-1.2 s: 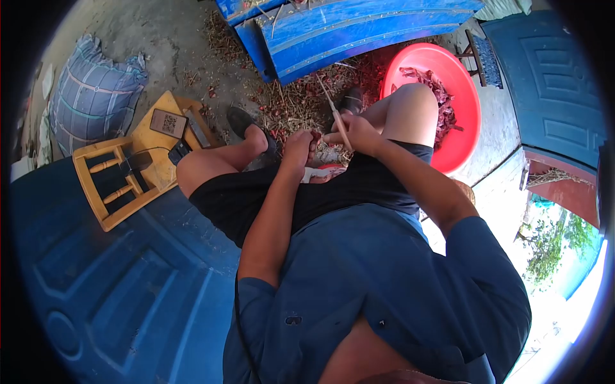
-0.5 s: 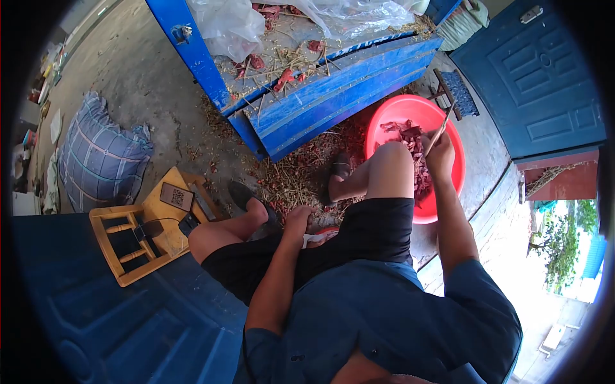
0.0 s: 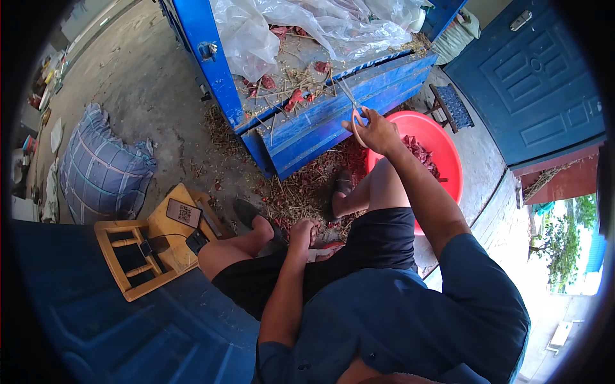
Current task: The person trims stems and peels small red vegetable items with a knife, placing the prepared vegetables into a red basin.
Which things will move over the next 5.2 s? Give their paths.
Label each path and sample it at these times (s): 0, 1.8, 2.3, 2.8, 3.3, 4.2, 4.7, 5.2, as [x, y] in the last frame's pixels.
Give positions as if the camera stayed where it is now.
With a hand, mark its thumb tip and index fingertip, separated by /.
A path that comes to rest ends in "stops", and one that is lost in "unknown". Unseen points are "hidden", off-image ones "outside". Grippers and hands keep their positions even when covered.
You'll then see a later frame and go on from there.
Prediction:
pink-handled scissors: [355, 108] [334, 84] [338, 85] [348, 94] [349, 93] [343, 85] [332, 62] [309, 57]
right hand: [346, 124]/[370, 110] [325, 87]/[348, 99] [330, 94]/[351, 101] [340, 99]/[356, 106] [341, 97]/[355, 102] [334, 92]/[355, 98] [328, 66]/[340, 68] [309, 65]/[316, 55]

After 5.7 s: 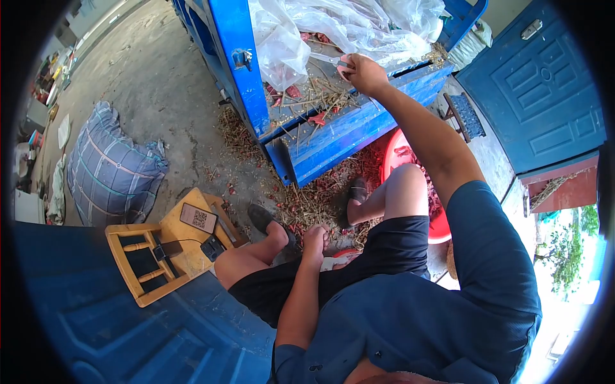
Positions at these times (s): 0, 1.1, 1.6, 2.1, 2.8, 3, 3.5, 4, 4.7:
pink-handled scissors: [339, 62] [354, 52] [459, 134] [373, 83] [387, 112] [382, 103] [346, 128] [359, 67] [371, 58]
bright red chili scrap: [318, 119] [318, 119] [318, 119] [318, 119] [318, 119] [318, 119] [321, 133] hidden hidden
clump of dry chili stems: [330, 97] [330, 97] [330, 97] [330, 97] [319, 117] [313, 116] [310, 120] hidden hidden
right hand: [345, 73]/[345, 58] [348, 70]/[356, 63] [460, 141]/[464, 135] [381, 97]/[382, 92] [394, 130]/[393, 124] [392, 123]/[397, 117] [375, 142]/[362, 123] [376, 75]/[369, 63] [372, 62]/[373, 57]

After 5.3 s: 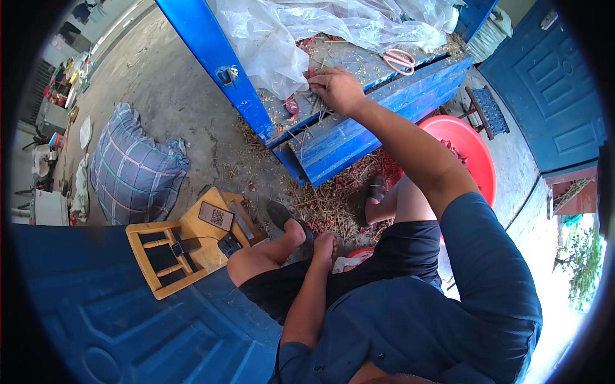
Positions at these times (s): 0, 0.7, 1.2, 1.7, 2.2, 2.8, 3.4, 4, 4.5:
dark red dried chili: [311, 74] [326, 71] [325, 74] [363, 77] [360, 222] [327, 251] [335, 248] [336, 246] [337, 232]
left hand: [334, 235]/[337, 235] [335, 235]/[337, 236] [336, 236]/[338, 237] [337, 237]/[340, 237] [337, 237]/[339, 239] [323, 241]/[329, 241] [331, 240]/[335, 243] [332, 242]/[338, 243] [333, 231]/[336, 234]
right hand: [313, 96]/[308, 84] [342, 79]/[342, 71] [337, 81]/[339, 74] [367, 73]/[370, 68] [363, 213]/[358, 209] [330, 258]/[329, 255] [332, 238]/[336, 240] [334, 237]/[337, 239] [335, 222]/[338, 228]

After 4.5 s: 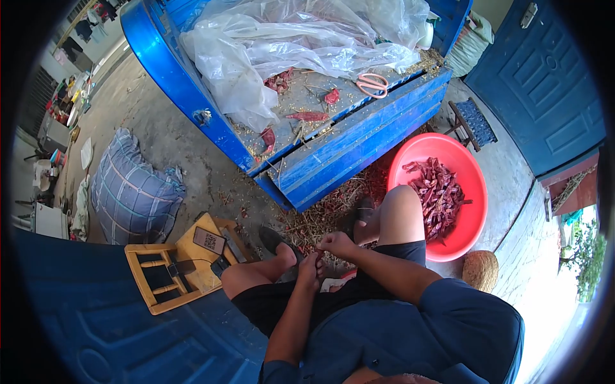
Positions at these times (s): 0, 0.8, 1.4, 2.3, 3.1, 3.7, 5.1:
dark red dried chili: [320, 253] [324, 248] [300, 237] [304, 250] hidden hidden hidden
small crumpled red chili: [332, 96] [332, 96] [332, 96] [332, 96] [332, 96] [332, 96] [310, 264]
left hand: [315, 253]/[318, 255] [323, 252]/[325, 254] [299, 242]/[302, 239] [303, 252]/[305, 256] [321, 254]/[325, 253] [325, 251]/[330, 252] [304, 256]/[309, 256]
right hand: [318, 244]/[321, 250] [327, 245]/[325, 241] [296, 232]/[301, 236] [327, 230]/[318, 221] [315, 123]/[322, 118] [425, 162]/[435, 159] [309, 274]/[308, 270]

